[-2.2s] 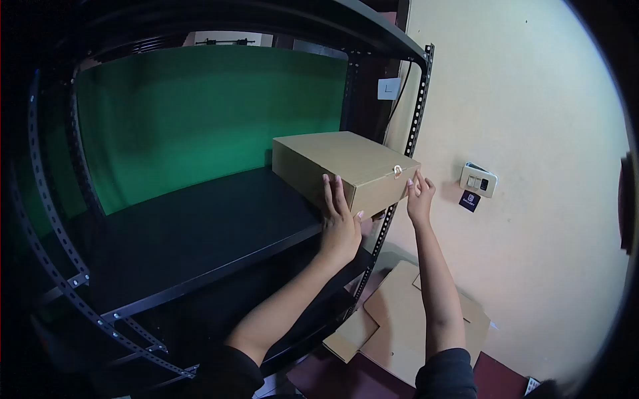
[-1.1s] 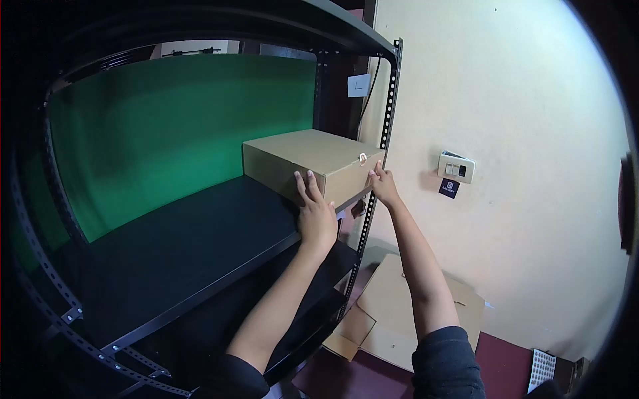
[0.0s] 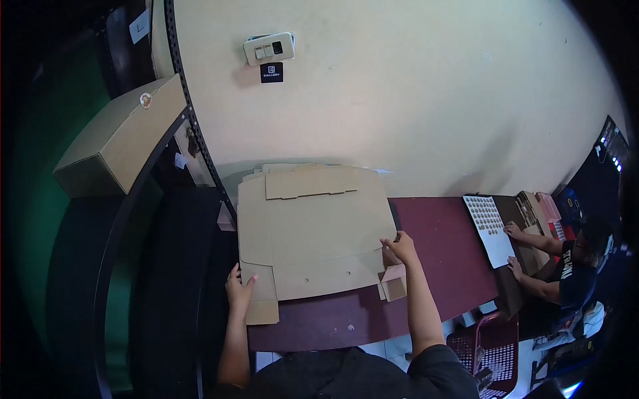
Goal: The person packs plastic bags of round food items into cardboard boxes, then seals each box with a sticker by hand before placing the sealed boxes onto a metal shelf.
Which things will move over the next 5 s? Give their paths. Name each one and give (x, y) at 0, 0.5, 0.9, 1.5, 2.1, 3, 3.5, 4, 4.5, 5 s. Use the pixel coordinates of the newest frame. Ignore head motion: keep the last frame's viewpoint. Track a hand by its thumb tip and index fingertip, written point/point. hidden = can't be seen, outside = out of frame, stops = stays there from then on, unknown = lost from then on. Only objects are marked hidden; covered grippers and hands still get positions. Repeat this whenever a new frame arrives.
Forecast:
foldable cardboard mailer box: (315, 235) (346, 220) (403, 206) (517, 201) (486, 234) (455, 250) (446, 260) stops
left hand: (255, 279)/(239, 266) (256, 247)/(243, 234) (271, 245)/(259, 236) (455, 261)/(461, 256) (445, 278)/(439, 273) (421, 284)/(424, 281) (419, 318)/(425, 306) (418, 323)/(424, 310) (420, 310)/(421, 305) (419, 310)/(420, 305)
right hand: (381, 241)/(395, 234) (380, 218)/(385, 216) (402, 198)/(399, 192) (540, 166)/(540, 162) (477, 202)/(478, 191) (441, 295)/(443, 286) (432, 322)/(436, 305) (444, 312)/(450, 303) (466, 297)/(472, 295) (468, 292)/(464, 291)

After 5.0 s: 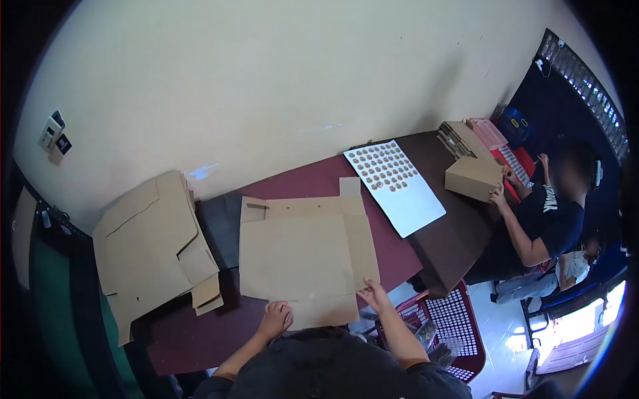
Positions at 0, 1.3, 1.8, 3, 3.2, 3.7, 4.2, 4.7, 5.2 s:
foldable cardboard mailer box: (305, 252) (305, 229) (307, 229) (316, 230) (320, 228) (329, 233) (322, 256) (319, 266) (319, 266)
left hand: (291, 318)/(290, 312) (299, 315)/(295, 299) (245, 296)/(248, 285) (252, 275)/(243, 263) (264, 271)/(258, 265) (273, 285)/(277, 279) (276, 319)/(274, 307) (278, 327)/(271, 314) (278, 324)/(265, 310)
right hand: (367, 280)/(363, 279) (327, 178)/(337, 156) (359, 274)/(366, 255) (357, 308)/(355, 313) (363, 293)/(356, 292) (370, 286)/(359, 278) (372, 295)/(379, 290) (375, 303)/(380, 306) (381, 297)/(378, 297)

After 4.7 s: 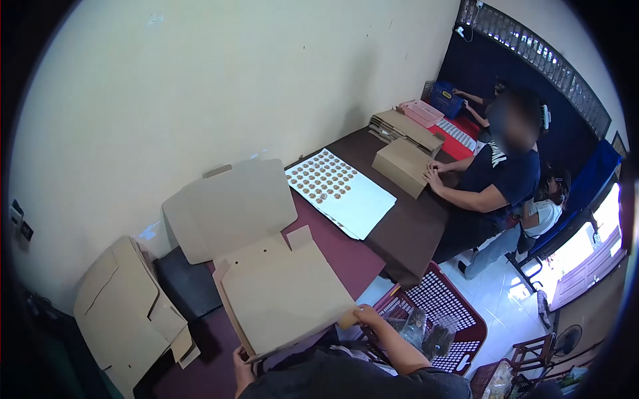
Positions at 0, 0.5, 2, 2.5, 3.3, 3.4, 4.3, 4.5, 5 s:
foldable cardboard mailer box: (282, 292) (280, 293) (274, 295) (272, 294) (273, 293) (276, 294) (272, 290) stops
left hand: (261, 361)/(251, 350) (260, 358)/(244, 348) (288, 358)/(285, 340) (275, 356)/(281, 346) (250, 333)/(232, 325) (258, 336)/(244, 328) (247, 331)/(236, 322) (245, 332)/(236, 322) (245, 328)/(226, 316)
right hand: (349, 311)/(356, 312) (352, 304)/(349, 305) (316, 337)/(304, 328) (322, 331)/(312, 330) (318, 298)/(318, 288) (323, 292)/(321, 283) (319, 280)/(317, 275) (319, 283)/(318, 277) (321, 289)/(325, 277)

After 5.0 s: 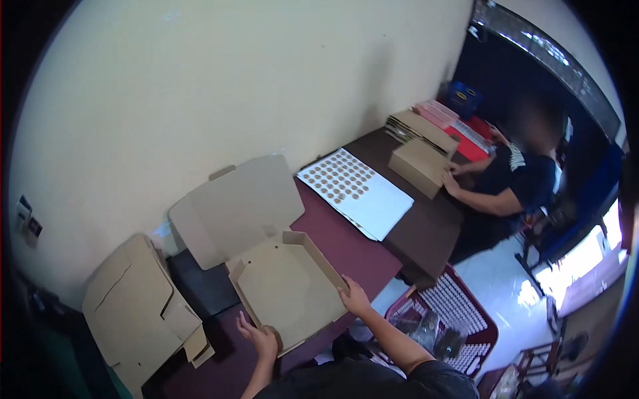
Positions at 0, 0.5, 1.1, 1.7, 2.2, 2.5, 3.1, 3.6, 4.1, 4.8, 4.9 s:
clear zip bag of dark round food: hidden (427, 329) (427, 329) (425, 331) (449, 334) (450, 337) (300, 328) (253, 334) (279, 302) (277, 296) (278, 296)
left hand: (260, 327)/(243, 315) (318, 337)/(319, 316) (426, 341)/(432, 332) (424, 332)/(420, 332) (445, 331)/(448, 324) (442, 343)/(457, 315) (311, 339)/(302, 334) (256, 347)/(238, 337) (277, 315)/(268, 310) (268, 302)/(270, 300) (264, 302)/(266, 299)
right hand: (339, 289)/(343, 277) (418, 349)/(424, 342) (440, 367)/(438, 365) (431, 344)/(426, 345) (462, 334)/(462, 336) (463, 337)/(461, 335) (380, 327)/(377, 315) (263, 340)/(259, 325) (290, 305)/(284, 298) (284, 297)/(283, 289) (286, 293)/(284, 289)

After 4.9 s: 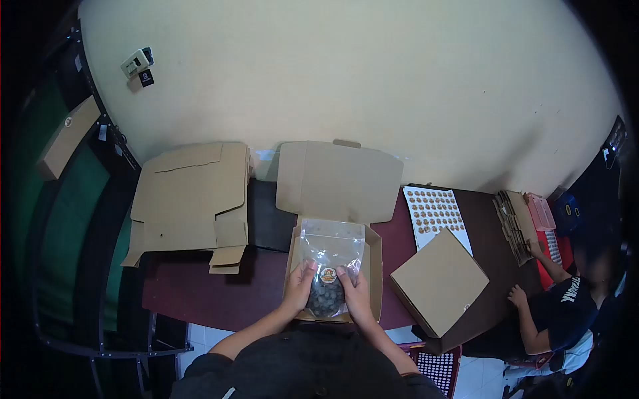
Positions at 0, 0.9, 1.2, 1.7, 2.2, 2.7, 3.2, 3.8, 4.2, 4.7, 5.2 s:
clear zip bag of dark round food: (329, 269) (340, 275) (340, 278) (338, 282) (365, 279) (341, 281) (342, 286) (362, 284) (358, 285) (352, 280) (355, 278)
left hand: (317, 266)/(320, 264) (339, 291)/(331, 268) (340, 291)/(327, 264) (333, 279)/(332, 277) (306, 252)/(321, 242) (348, 295)/(348, 270) (330, 282)/(334, 283) (333, 282)/(328, 248) (351, 324)/(346, 275) (339, 305)/(341, 284) (345, 294)/(341, 283)
right hand: (339, 271)/(339, 268) (341, 278)/(358, 254) (346, 274)/(362, 252) (352, 279)/(348, 279) (391, 265)/(379, 264) (343, 285)/(356, 263) (355, 283)/(349, 283) (379, 281)/(363, 278) (376, 286)/(361, 277) (352, 294)/(385, 278) (354, 296)/(382, 276)

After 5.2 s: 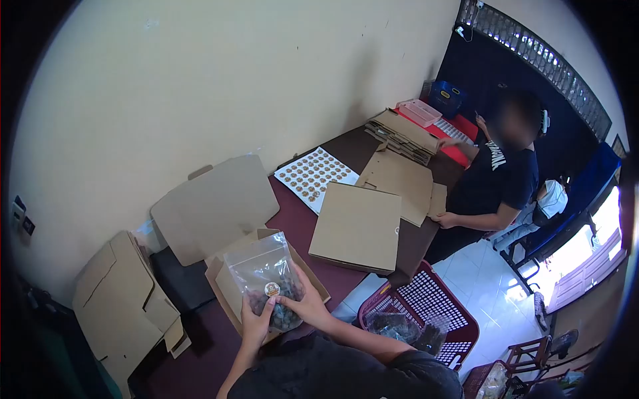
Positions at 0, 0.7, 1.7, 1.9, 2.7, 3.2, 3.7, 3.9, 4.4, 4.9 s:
clear zip bag of dark round food: (268, 282) (264, 283) (260, 300) (261, 302) (261, 282) (266, 288) (235, 273) (235, 280) (248, 305) (247, 304)
left hand: (272, 300)/(263, 293) (266, 299)/(259, 292) (248, 296)/(249, 297) (246, 298)/(251, 296) (247, 291)/(250, 292) (226, 293)/(231, 282) (251, 294)/(227, 284) (238, 296)/(235, 288) (261, 319)/(257, 308) (277, 325)/(267, 312)
right hand: (278, 297)/(290, 264) (279, 295)/(286, 265) (269, 292)/(264, 292) (269, 291)/(265, 293) (254, 277)/(262, 260) (267, 277)/(265, 281) (248, 289)/(243, 269) (258, 280)/(262, 256) (266, 312)/(272, 308) (305, 306)/(303, 300)

